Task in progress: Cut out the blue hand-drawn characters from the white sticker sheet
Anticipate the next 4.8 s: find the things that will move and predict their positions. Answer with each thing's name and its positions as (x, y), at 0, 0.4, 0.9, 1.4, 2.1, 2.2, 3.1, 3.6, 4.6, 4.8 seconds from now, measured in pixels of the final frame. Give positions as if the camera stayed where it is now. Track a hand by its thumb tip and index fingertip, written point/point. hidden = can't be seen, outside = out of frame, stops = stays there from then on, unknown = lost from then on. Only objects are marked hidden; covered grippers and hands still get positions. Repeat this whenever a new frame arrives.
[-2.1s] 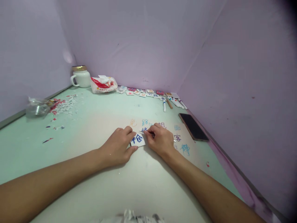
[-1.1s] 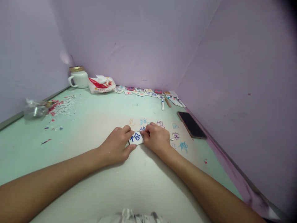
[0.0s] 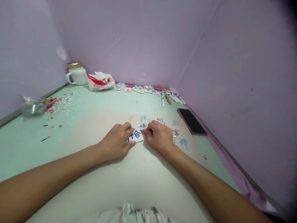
silver craft knife: (149, 131) (147, 130) (147, 130) (147, 130) (147, 129) (147, 129) (147, 129) (146, 129) (150, 125) (151, 125)
right hand: (145, 129)/(146, 133) (144, 128)/(145, 131) (143, 128)/(145, 131) (143, 128)/(145, 131) (143, 128)/(145, 130) (143, 128)/(145, 130) (142, 128)/(145, 131) (142, 127)/(144, 129) (146, 124)/(147, 127) (147, 124)/(149, 127)

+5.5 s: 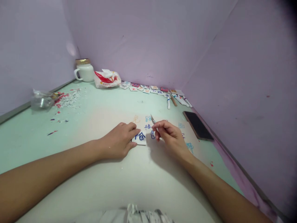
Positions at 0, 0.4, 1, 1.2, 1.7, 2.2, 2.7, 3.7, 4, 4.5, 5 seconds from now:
silver craft knife: (157, 126) (174, 127) (168, 127) (167, 129) (165, 129) (162, 126) (164, 126) (162, 123) (162, 124) (161, 131) (161, 128)
left hand: (134, 143)/(139, 135) (135, 144)/(140, 135) (134, 143)/(140, 134) (135, 143)/(136, 137) (136, 144)/(138, 137) (137, 144)/(137, 135) (128, 139)/(139, 131) (134, 141)/(138, 131) stops
right hand: (157, 126)/(153, 129) (157, 122)/(153, 123) (153, 125)/(153, 134) (149, 129)/(151, 135) (148, 127)/(149, 134) (147, 123)/(148, 130) (150, 122)/(150, 131) (149, 126)/(152, 135) (149, 125)/(150, 133) (142, 133)/(148, 137) (149, 128)/(149, 137)

